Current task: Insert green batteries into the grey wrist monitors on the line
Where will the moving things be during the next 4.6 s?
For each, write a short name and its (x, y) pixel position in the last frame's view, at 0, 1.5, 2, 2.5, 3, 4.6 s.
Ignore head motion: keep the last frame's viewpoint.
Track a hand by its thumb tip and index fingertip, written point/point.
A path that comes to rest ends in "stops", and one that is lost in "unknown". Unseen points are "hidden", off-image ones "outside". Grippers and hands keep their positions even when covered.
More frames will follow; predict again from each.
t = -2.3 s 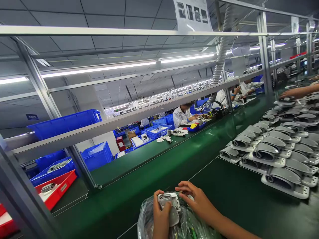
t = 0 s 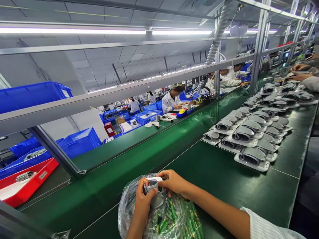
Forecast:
green battery: hidden (155, 183) (155, 183) (154, 184) (160, 189) hidden
left hand: (155, 187)/(147, 188) (146, 180)/(146, 182) (145, 180)/(145, 183) (146, 181)/(145, 183) (150, 184)/(150, 185) (122, 203)/(124, 190)
right hand: (156, 184)/(156, 177) (158, 183)/(155, 182) (158, 181)/(160, 183) (159, 191)/(153, 193) (157, 201)/(154, 182) (230, 140)/(224, 134)

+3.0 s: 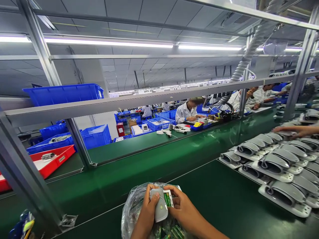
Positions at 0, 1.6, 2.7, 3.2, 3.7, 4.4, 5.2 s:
grey wrist monitor: (161, 203) hidden outside stops
grey wrist monitor: hidden hidden (148, 186) (150, 188) (152, 189) (156, 191) (161, 195)
green battery: (168, 199) hidden outside stops
green battery: hidden hidden hidden hidden hidden (172, 184) (170, 191)
left hand: (159, 191)/(158, 192) (129, 202)/(131, 190) (148, 184)/(145, 181) (152, 185)/(147, 182) (153, 186)/(149, 183) (157, 191)/(152, 183) (163, 196)/(159, 187)
right hand: (164, 210)/(162, 190) (254, 166)/(247, 156) (185, 232)/(187, 229) outside/(176, 225) outside/(174, 234) (172, 185)/(168, 180) (169, 189)/(175, 197)

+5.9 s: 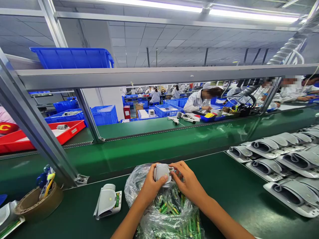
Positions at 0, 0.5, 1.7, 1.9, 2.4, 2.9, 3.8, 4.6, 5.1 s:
grey wrist monitor: (163, 173) (163, 172) (156, 168) (158, 169) (160, 169) (162, 172) (164, 175) (191, 158) (191, 158)
green battery: (172, 170) (171, 169) (162, 166) (165, 168) (166, 169) (167, 171) (169, 175) (196, 163) (196, 163)
green battery: hidden hidden (183, 187) (178, 183) (176, 169) (169, 170) (172, 175) (198, 164) (198, 164)
left hand: (166, 175)/(162, 166) (167, 175)/(163, 166) (156, 165)/(152, 161) (159, 166)/(154, 162) (160, 167)/(157, 163) (164, 171)/(160, 165) (163, 173)/(162, 166) (175, 207)/(183, 212) (166, 213)/(170, 213)
right hand: (173, 172)/(169, 168) (172, 172)/(171, 171) (185, 193)/(182, 189) (181, 185)/(179, 182) (179, 170)/(176, 170) (172, 176)/(168, 177) (167, 181)/(167, 168) (209, 159)/(205, 148) (231, 163)/(232, 160)

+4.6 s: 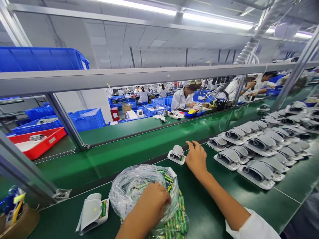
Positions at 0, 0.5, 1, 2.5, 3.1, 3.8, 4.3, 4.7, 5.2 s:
grey wrist monitor: (228, 159) (234, 158) (211, 160) (149, 176) (147, 172) (147, 172) stops
green battery: hidden hidden hidden (164, 158) (159, 166) (161, 168) (162, 168) (162, 169) hidden
left hand: (162, 206)/(170, 209) (155, 213)/(160, 212) (160, 201)/(160, 199) (141, 162)/(142, 167) (151, 165)/(150, 160) (151, 167)/(151, 161) (153, 169)/(152, 162) (152, 168)/(152, 162) (148, 165)/(150, 161)
right hand: (192, 153)/(188, 143) (211, 154)/(212, 152) (204, 154)/(210, 154) (162, 162)/(164, 159) (156, 166)/(157, 165) (158, 167)/(158, 166) (158, 167)/(159, 169) (160, 168)/(162, 172) (160, 175)/(158, 179)

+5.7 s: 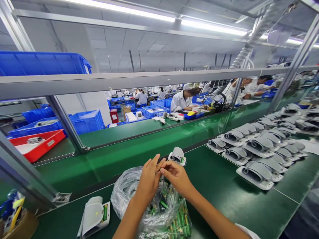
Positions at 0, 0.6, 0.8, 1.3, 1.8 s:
grey wrist monitor: (160, 177) (156, 174) (154, 172) (155, 173) (150, 172)
green battery: (160, 169) (162, 173) (162, 173) (162, 175) (156, 173)
left hand: (161, 170)/(163, 158) (156, 170)/(157, 163) (153, 168)/(154, 162) (154, 169)/(155, 164) (154, 170)/(151, 162)
right hand: (161, 170)/(161, 168) (161, 168)/(163, 168) (161, 177)/(159, 177) (159, 178)/(159, 160) (162, 172)/(162, 174)

